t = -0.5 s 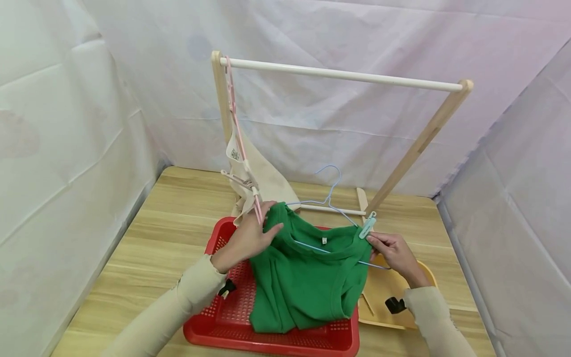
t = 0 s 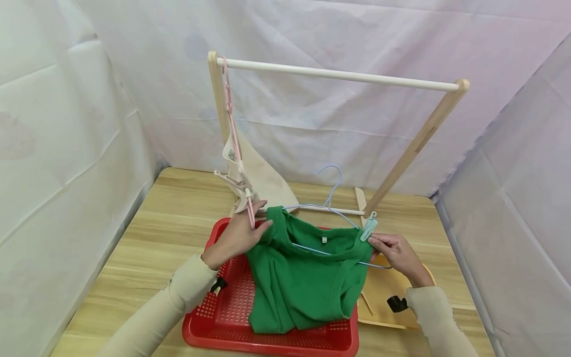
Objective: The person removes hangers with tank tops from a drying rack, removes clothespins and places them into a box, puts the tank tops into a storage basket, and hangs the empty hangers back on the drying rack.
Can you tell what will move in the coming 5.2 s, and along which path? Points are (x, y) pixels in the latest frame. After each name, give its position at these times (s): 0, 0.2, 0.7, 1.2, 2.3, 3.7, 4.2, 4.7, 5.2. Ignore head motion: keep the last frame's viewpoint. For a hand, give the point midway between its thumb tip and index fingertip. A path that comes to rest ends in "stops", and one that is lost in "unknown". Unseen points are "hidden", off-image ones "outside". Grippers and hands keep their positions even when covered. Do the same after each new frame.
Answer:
blue wire hanger: (327, 207) (326, 207) (319, 210) (310, 213) stops
teal clothespin: (368, 227) (369, 227) (363, 226) (355, 228) (351, 227) (353, 230) stops
left hand: (269, 214) (270, 216) (269, 225) (260, 231) (254, 233) stops
right hand: (369, 243) (369, 244) (365, 242) (358, 242) (356, 223) stops

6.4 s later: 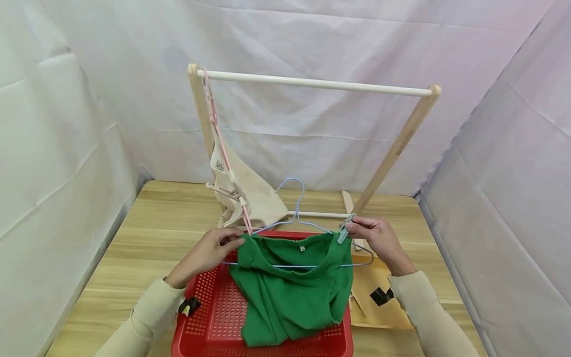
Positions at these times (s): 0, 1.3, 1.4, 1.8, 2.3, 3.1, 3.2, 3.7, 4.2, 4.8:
teal clothespin: (345, 230) (365, 223) (367, 223) (373, 236) (373, 266) (372, 283) (373, 284) (375, 288) (374, 287) (366, 289)
right hand: (346, 224) (368, 220) (370, 221) (373, 233) (371, 263) (368, 282) (369, 284) (368, 287) (368, 287) (372, 281)

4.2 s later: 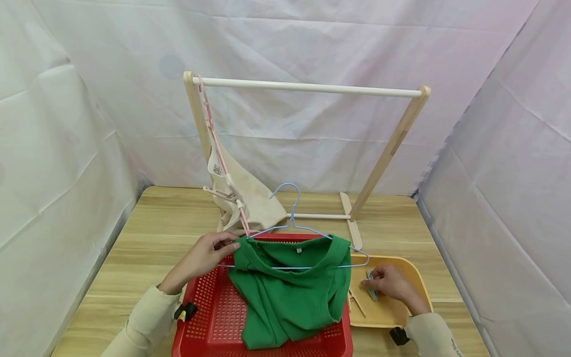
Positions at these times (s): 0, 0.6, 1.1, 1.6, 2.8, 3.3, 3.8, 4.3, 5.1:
blue wire hanger: (292, 224) (292, 224) (292, 226) (291, 227) (290, 229) (289, 232) (288, 235) (293, 236) (309, 228)
left hand: (240, 247) (239, 248) (239, 250) (238, 251) (238, 253) (242, 254) (243, 258) (240, 267) (232, 271)
right hand: (367, 287) (371, 281) (374, 262) (367, 240) (313, 239) (311, 240) (313, 243) (319, 243) (334, 237)

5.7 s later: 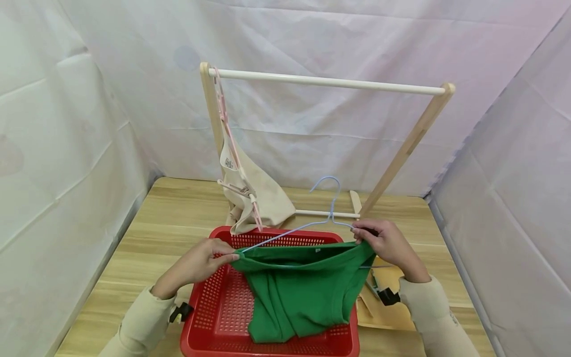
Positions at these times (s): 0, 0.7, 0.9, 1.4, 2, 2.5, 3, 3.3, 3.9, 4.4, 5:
green tank top: (302, 291) (302, 290) (302, 291) (302, 290) (298, 289) (293, 288) (290, 290) (284, 293) stops
blue wire hanger: (331, 219) (340, 211) (343, 208) (350, 200) (344, 189) (344, 182) (348, 172) (352, 166) (364, 164) (377, 160) (384, 155)
left hand: (237, 265) (239, 267) (241, 267) (243, 268) (237, 267) (228, 281) (225, 281) (225, 278) (224, 278) (225, 278) (223, 269)
right hand: (353, 232) (359, 230) (360, 229) (362, 225) (350, 216) (344, 210) (343, 200) (347, 194) (362, 194) (376, 190) (385, 187)

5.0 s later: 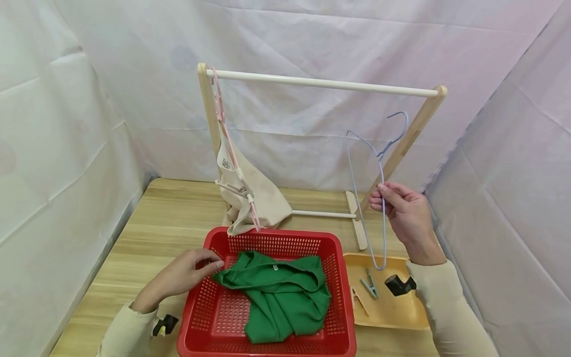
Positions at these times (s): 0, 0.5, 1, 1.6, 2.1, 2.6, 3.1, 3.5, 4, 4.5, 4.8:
blue wire hanger: (379, 156) (381, 154) (384, 149) (392, 140) (396, 139) (404, 135) (401, 127) (393, 132) (388, 135) stops
left hand: (221, 270) (206, 250) (205, 248) (211, 251) stops
right hand: (381, 187) (384, 183) (388, 178) (395, 168) (402, 169) (409, 165) (407, 155) (401, 158) (395, 161) (399, 164) (410, 169)

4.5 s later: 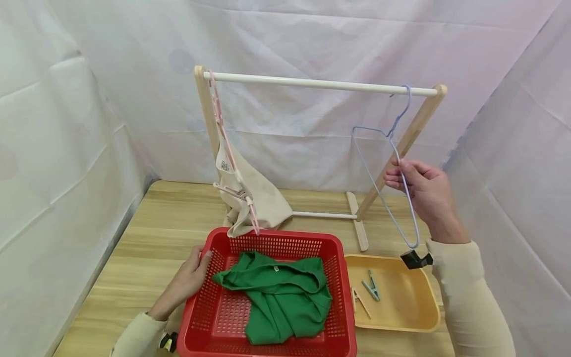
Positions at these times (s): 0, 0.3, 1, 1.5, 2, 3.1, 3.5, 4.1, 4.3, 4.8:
pink wire hanger: (219, 121) (219, 121) (219, 121) (219, 121) (219, 121) (220, 121) (225, 122) (227, 121) (229, 119) (242, 110)
cream tank top: (251, 192) (251, 192) (251, 192) (251, 192) (251, 192) (240, 188) (243, 188) (242, 187) (242, 187) (249, 183)
right hand: (399, 165) (411, 170) (427, 195) (342, 219) (273, 211) (242, 197) (259, 189) (266, 182) (267, 182) (278, 176)

